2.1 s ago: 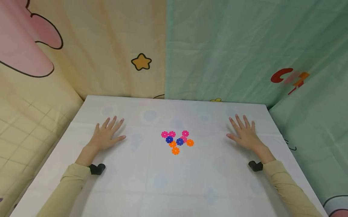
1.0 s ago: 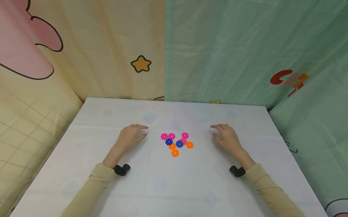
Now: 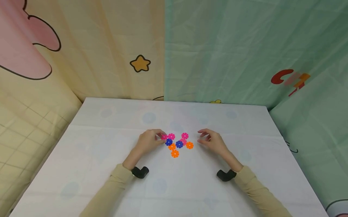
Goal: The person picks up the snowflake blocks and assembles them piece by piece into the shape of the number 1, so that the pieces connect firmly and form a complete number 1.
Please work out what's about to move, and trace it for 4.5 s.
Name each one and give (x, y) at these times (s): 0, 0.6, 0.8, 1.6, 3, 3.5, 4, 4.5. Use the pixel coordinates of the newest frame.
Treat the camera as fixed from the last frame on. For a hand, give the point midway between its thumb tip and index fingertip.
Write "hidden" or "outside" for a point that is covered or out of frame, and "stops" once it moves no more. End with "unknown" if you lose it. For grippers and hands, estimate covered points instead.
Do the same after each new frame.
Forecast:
blue snowflake block: (169, 142) (169, 142) (169, 141) (169, 141) (169, 139) (171, 133) (174, 130) (176, 132)
orange snowflake block: (190, 145) (190, 145) (189, 145) (189, 145) (190, 141) (187, 133) (185, 128) (183, 129)
left hand: (164, 139) (168, 142) (169, 143) (168, 143) (169, 138) (169, 133) (172, 131) (175, 132)
right hand: (198, 138) (191, 143) (190, 145) (189, 146) (190, 141) (187, 133) (184, 128) (182, 128)

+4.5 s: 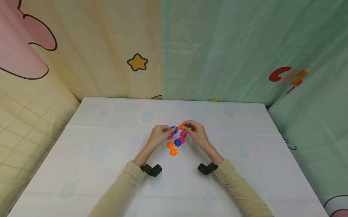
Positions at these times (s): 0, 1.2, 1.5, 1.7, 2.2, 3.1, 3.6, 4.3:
blue snowflake block: (174, 130) (175, 133) (175, 133) (174, 135) (170, 136) (165, 140) stops
orange snowflake block: (181, 127) (179, 131) (180, 130) (178, 131) (174, 131) (168, 133) stops
left hand: (173, 130) (173, 133) (174, 132) (174, 132) (174, 135) (168, 134) stops
right hand: (180, 126) (180, 132) (180, 131) (179, 131) (176, 131) (176, 141) (175, 143) (177, 139)

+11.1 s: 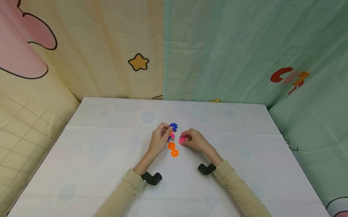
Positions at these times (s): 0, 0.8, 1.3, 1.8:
light pink snowflake block: (182, 141) (183, 135) (184, 128) (184, 125)
right hand: (180, 142) (181, 134) (184, 126) (184, 123)

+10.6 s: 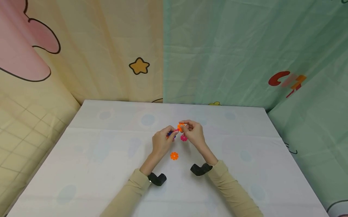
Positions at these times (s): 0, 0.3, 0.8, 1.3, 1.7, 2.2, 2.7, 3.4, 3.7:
blue snowflake block: (170, 133) (170, 133) (170, 136) (171, 137) (170, 138) (166, 138) (163, 137) stops
light pink snowflake block: (176, 131) (176, 130) (176, 135) (176, 134) (175, 135) (170, 134) (166, 132) (163, 134) (164, 133)
orange snowflake block: (181, 128) (180, 128) (180, 132) (180, 131) (179, 132) (175, 130) (171, 130) (167, 129) (168, 130)
left hand: (176, 133) (176, 132) (177, 136) (178, 135) (177, 135) (172, 134) (169, 132) stops
right hand: (179, 125) (179, 125) (180, 130) (180, 130) (179, 130) (179, 130) (175, 142) (172, 155) (173, 158)

